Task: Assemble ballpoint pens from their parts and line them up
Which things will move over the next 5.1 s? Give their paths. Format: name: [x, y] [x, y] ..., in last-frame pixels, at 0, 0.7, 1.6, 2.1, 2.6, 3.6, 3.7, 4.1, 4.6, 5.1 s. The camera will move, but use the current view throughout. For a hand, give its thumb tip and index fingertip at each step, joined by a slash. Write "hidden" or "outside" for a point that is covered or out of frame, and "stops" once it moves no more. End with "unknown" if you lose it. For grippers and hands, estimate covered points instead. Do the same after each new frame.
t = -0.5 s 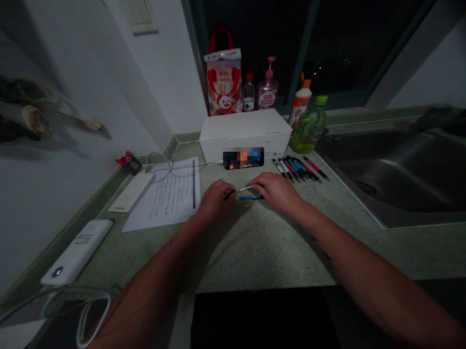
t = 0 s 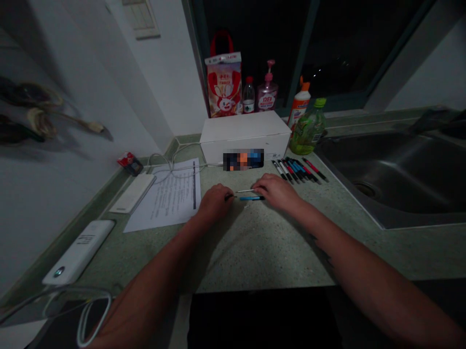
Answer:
black pen grip section: [229, 197] [240, 188] [245, 186] [248, 187] [251, 186] [265, 186] [263, 184] [255, 195] [249, 204] [254, 189]
thin white ink refill: [245, 191] hidden hidden hidden hidden [236, 195] [236, 195] [236, 195] [236, 195] hidden
left hand: [230, 198]/[233, 200] [237, 192]/[235, 189] [238, 189]/[237, 188] [241, 191]/[239, 190] [244, 192]/[244, 190] [223, 195]/[227, 197] [226, 193]/[230, 195] [227, 195]/[232, 195] [233, 193]/[236, 193] [245, 195]/[243, 193]
right hand: [255, 188]/[252, 191] [244, 188]/[245, 193] [243, 189]/[245, 190] [242, 189]/[245, 189] [243, 191]/[244, 188] [262, 187]/[259, 187] [260, 187]/[257, 187] [250, 200]/[246, 198] [248, 208]/[246, 207] [247, 194]/[248, 193]

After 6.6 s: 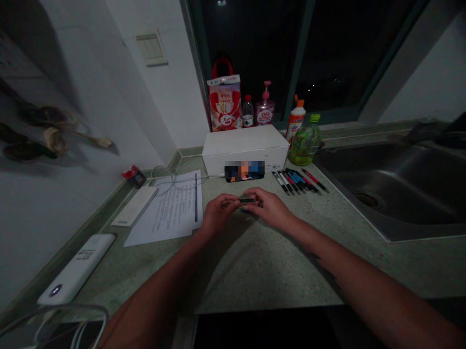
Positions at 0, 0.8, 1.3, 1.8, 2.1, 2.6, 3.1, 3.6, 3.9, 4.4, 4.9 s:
black pen grip section: [246, 201] [248, 205] [260, 231] stops
thin white ink refill: hidden hidden [246, 203] [256, 201] [257, 201] [260, 203] [257, 196] [249, 196] [246, 200] [249, 213] [250, 217]
left hand: [239, 203]/[238, 202] [242, 210]/[243, 210] [250, 232]/[252, 231] [235, 211]/[237, 209] [232, 210]/[236, 209] [230, 210]/[233, 211] [230, 206]/[232, 210] [230, 200]/[234, 199] [233, 202]/[237, 200] [241, 215]/[246, 214] [238, 217]/[243, 216]
right hand: [246, 205]/[245, 202] [248, 201]/[253, 209] [256, 203]/[254, 206] [268, 201]/[265, 204] [267, 202]/[266, 205] [270, 202]/[269, 204] [268, 198]/[267, 200] [258, 196]/[253, 198] [256, 198]/[251, 201] [250, 212]/[247, 213] [257, 210]/[257, 210]

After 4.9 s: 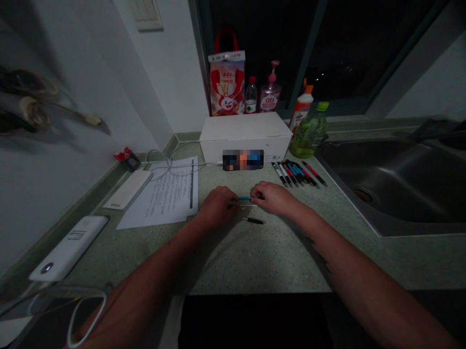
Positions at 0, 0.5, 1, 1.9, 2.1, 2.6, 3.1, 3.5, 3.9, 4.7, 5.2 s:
blue pen barrel: [245, 199] [250, 192] [246, 195] [255, 179] [253, 182] [247, 190] [258, 177] [253, 181] [251, 182] [251, 183] [246, 191]
black pen grip section: [255, 220] [255, 220] [255, 220] [255, 220] [255, 220] [255, 220] [256, 221] [230, 180] [227, 178] [224, 179] [236, 191]
thin white ink refill: [246, 206] [246, 206] [246, 206] [237, 178] [238, 182] [236, 191] [251, 166] [245, 176] [243, 178] [244, 182] hidden
left hand: [234, 205]/[238, 205] [233, 199]/[236, 202] [233, 195]/[235, 197] [223, 185]/[228, 186] [224, 186]/[229, 187] [230, 190]/[234, 192] [249, 216]/[250, 208] [225, 186]/[227, 183] [220, 183]/[222, 178] [219, 183]/[221, 179] [231, 189]/[231, 195]
right hand: [253, 200]/[253, 199] [256, 195]/[253, 194] [251, 197]/[247, 196] [257, 183]/[250, 177] [257, 186]/[246, 181] [253, 191]/[242, 190] [258, 183]/[249, 167] [258, 187]/[244, 177] [258, 187]/[243, 179] [261, 189]/[244, 181] [252, 192]/[243, 191]

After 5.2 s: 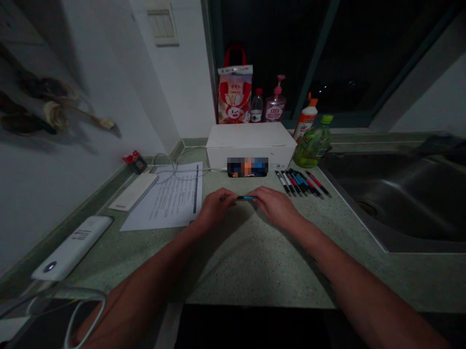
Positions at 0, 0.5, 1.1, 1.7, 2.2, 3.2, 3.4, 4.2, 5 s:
blue pen barrel: [250, 198] [250, 197] [250, 197] [250, 199] [250, 198] [260, 201] [260, 201] [256, 188] hidden
black pen grip section: [240, 198] [240, 197] [240, 197] [240, 199] [239, 198] [253, 212] [253, 214] [253, 203] hidden
left hand: [235, 196]/[234, 201] [236, 196]/[235, 196] [236, 196]/[233, 193] [236, 197]/[234, 194] [236, 196]/[235, 198] [253, 220]/[252, 223] [253, 222]/[252, 223] [250, 217]/[252, 214] [249, 218]/[254, 212]
right hand: [255, 199]/[246, 198] [254, 198]/[245, 198] [255, 198]/[246, 198] [254, 200]/[245, 200] [253, 198]/[248, 198] [251, 190]/[249, 178] [250, 191]/[249, 180] [248, 193]/[245, 181] [281, 178]/[306, 170]

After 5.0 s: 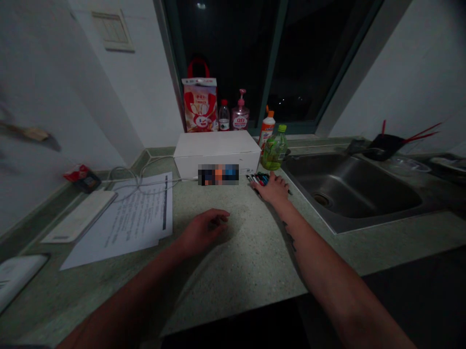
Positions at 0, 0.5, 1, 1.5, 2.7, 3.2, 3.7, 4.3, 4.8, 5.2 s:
bunch of ballpoint pens: [262, 180] [268, 178] [269, 181] [192, 212] [168, 193] [160, 208] [160, 208] [156, 211] [152, 214] [152, 214]
white pen barrel: hidden hidden hidden hidden hidden hidden hidden [176, 204] [211, 211] [218, 199]
left hand: [224, 226]/[228, 219] [224, 226]/[228, 219] [226, 225]/[230, 218] [218, 203]/[217, 197] [172, 200]/[169, 196] [164, 213]/[155, 204] [164, 214]/[157, 207] [171, 212]/[173, 210] [211, 215]/[213, 205] [205, 205]/[208, 199]
right hand: [252, 183]/[272, 173] [277, 185]/[276, 182] [275, 190]/[278, 186] [202, 220]/[195, 210] [219, 191]/[236, 201] [218, 195]/[234, 204] [216, 196]/[232, 205] [211, 200]/[226, 209] [206, 203]/[215, 206] [221, 188]/[226, 195]

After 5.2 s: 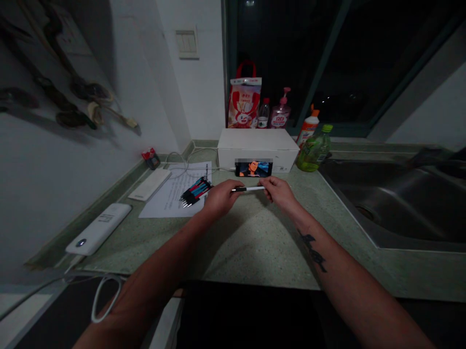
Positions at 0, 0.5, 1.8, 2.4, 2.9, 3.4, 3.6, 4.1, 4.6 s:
white pen barrel: [252, 188] [252, 193] [250, 196] [257, 196] [262, 188] [260, 189] [254, 193] [251, 190] [252, 194]
black pen grip section: hidden [245, 193] [246, 196] [247, 195] [240, 189] [247, 207] stops
thin white ink refill: hidden hidden hidden hidden [250, 188] [261, 207] stops
left hand: [239, 192]/[242, 188] [244, 196]/[247, 194] [244, 197]/[247, 197] [244, 197]/[248, 198] [238, 188]/[239, 190] [246, 206]/[249, 201] [249, 201]/[248, 194] [246, 198]/[247, 197] [242, 200]/[245, 200]
right hand: [257, 178]/[260, 186] [256, 194]/[259, 202] [253, 197]/[251, 200] [254, 197]/[250, 197] [263, 190]/[260, 190] [261, 190]/[256, 188] [256, 195]/[249, 193] [255, 193]/[250, 189] [258, 197]/[255, 192]

